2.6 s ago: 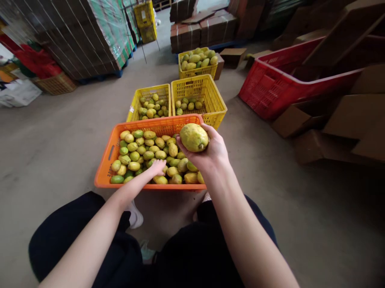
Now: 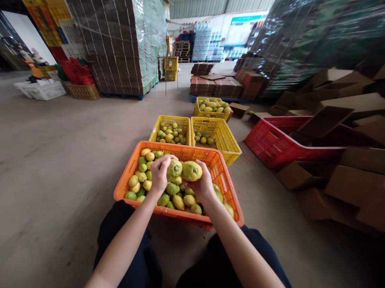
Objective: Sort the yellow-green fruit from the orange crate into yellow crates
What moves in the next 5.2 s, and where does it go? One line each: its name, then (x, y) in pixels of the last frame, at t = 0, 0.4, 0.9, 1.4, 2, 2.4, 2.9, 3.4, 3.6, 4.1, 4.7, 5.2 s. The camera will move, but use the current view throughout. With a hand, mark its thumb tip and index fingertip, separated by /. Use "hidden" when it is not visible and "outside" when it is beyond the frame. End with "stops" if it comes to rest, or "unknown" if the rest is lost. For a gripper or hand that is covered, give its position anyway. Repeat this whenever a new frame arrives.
yellow-green oval fruit: (191, 171) (192, 170) (192, 170) (192, 162) (200, 161) (198, 163) (197, 162) (197, 165) (195, 167) (200, 174) (204, 185) (194, 166)
yellow-green ridged fruit: (174, 169) (174, 169) (174, 169) (166, 163) (166, 160) (165, 160) (170, 160) (171, 164) (171, 164) (173, 170) (171, 183) (173, 162)
left hand: (170, 158)/(178, 162) (170, 157)/(178, 162) (170, 158)/(177, 162) (156, 151)/(167, 152) (161, 153)/(167, 146) (155, 149)/(164, 150) (162, 151)/(171, 148) (163, 153)/(167, 148) (163, 153)/(167, 149) (167, 153)/(169, 157) (164, 157)/(163, 171) (164, 152)/(168, 148)
right hand: (194, 159)/(188, 166) (194, 159)/(189, 166) (194, 159)/(188, 167) (198, 156)/(190, 154) (203, 155)/(195, 154) (204, 150)/(194, 154) (203, 151)/(194, 150) (205, 155)/(200, 149) (205, 153)/(199, 152) (205, 159)/(204, 162) (206, 163)/(204, 176) (201, 157)/(199, 153)

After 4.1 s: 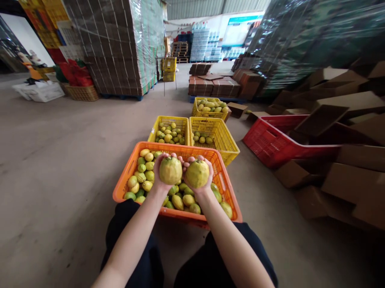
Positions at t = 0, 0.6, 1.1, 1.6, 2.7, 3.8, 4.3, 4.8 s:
yellow-green oval fruit: (197, 174) (201, 185) (192, 165) (193, 166) (179, 132) hidden hidden hidden
yellow-green ridged fruit: (170, 170) (169, 182) (171, 162) (172, 164) (136, 160) (173, 189) (218, 128) hidden
left hand: (165, 153)/(166, 157) (162, 157)/(160, 171) (162, 153)/(165, 148) (165, 155)/(167, 149) (129, 158)/(135, 151) (170, 181)/(171, 180) (197, 143)/(203, 147) (162, 175)/(162, 178)
right hand: (201, 159)/(200, 161) (203, 163)/(201, 175) (198, 156)/(196, 152) (199, 157)/(195, 152) (184, 135)/(180, 136) (176, 218)/(175, 213) (183, 205)/(180, 201) (185, 199)/(185, 197)

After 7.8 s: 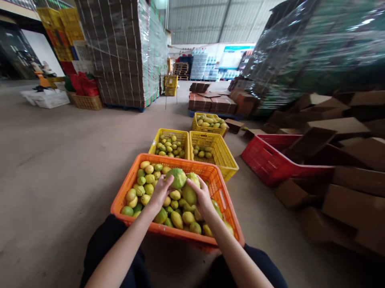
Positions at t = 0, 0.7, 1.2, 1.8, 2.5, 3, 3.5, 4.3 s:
round green fruit: hidden (181, 186) (182, 187) (181, 183) (174, 179) (171, 178) (170, 181) (173, 174)
bumpy yellow-green fruit: (191, 188) (201, 191) (202, 193) (198, 191) (198, 194) (198, 193) (195, 191) (195, 184)
right hand: (186, 180)/(187, 176) (201, 186)/(197, 181) (200, 190)/(196, 183) (202, 181)/(197, 179) (202, 181)/(198, 181) (201, 183)/(198, 183) (197, 179)/(192, 180) (195, 180)/(196, 177)

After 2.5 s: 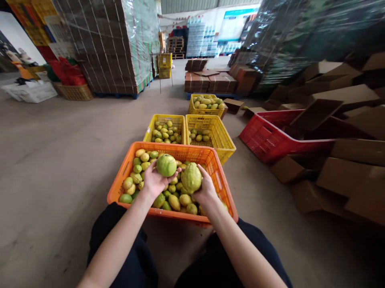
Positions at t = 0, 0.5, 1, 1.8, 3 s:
bumpy yellow-green fruit: (191, 178) (191, 178) (187, 176) (187, 168) (191, 165)
left hand: (159, 161)/(168, 157) (156, 156)/(164, 157) (156, 157)/(166, 156) (172, 163)/(163, 155) (153, 156)/(161, 153)
right hand: (195, 165)/(191, 165) (194, 167)/(191, 167) (190, 164)/(185, 165) (186, 165)/(189, 161) (197, 158)/(189, 153)

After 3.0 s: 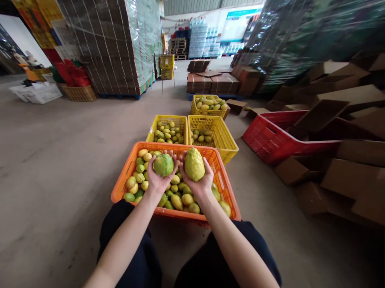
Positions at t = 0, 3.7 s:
left hand: (156, 155)/(165, 153) (174, 152)/(181, 151)
right hand: (200, 157)/(192, 152) (168, 207)/(169, 207)

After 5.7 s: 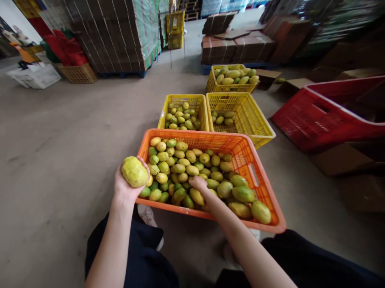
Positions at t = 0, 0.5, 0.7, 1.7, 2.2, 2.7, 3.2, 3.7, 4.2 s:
large yellow-green fruit: (135, 172) (139, 172) (144, 171) (156, 170) (164, 167) (181, 166) (182, 166) (184, 173) (200, 182)
smooth yellow-green fruit: hidden hidden hidden hidden (201, 171) (227, 180) (215, 171) (215, 175) hidden
left hand: (128, 163)/(135, 158) (132, 162)/(139, 156) (137, 161)/(144, 155) (149, 158)/(157, 154) (154, 156)/(163, 150) (174, 159)/(182, 151) (171, 152)/(179, 150) (177, 155)/(193, 146) (192, 163)/(201, 155)
right hand: (187, 180)/(190, 180) (204, 181)/(203, 176) (203, 181)/(202, 180) (200, 182)/(199, 178) (198, 174)/(201, 166) (236, 183)/(226, 164) (211, 188)/(219, 160) (219, 186)/(224, 153) (187, 202)/(197, 164)

